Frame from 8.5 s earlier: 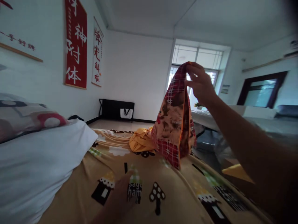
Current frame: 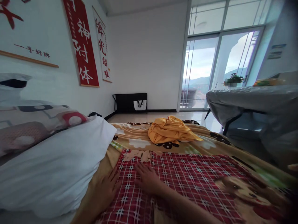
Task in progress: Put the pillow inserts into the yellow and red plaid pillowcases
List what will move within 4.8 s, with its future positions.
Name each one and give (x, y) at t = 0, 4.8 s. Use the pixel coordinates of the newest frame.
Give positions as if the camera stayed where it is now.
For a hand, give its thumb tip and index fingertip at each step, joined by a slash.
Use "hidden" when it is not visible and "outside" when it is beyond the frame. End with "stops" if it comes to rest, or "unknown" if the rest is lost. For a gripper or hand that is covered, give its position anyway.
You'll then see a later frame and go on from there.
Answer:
red plaid pillowcase: (182, 185) (186, 206)
left hand: (121, 183)/(123, 172) (159, 223)/outside

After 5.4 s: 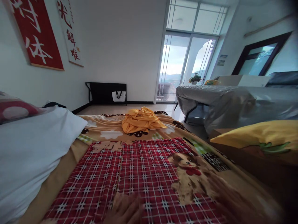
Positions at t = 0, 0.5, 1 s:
red plaid pillowcase: (144, 180) (144, 179) (142, 173)
left hand: outside/(143, 205) (139, 184)/(145, 174) (140, 148)/(139, 142)
right hand: (216, 203)/(207, 181) (166, 158)/(163, 150) (169, 144)/(167, 140)

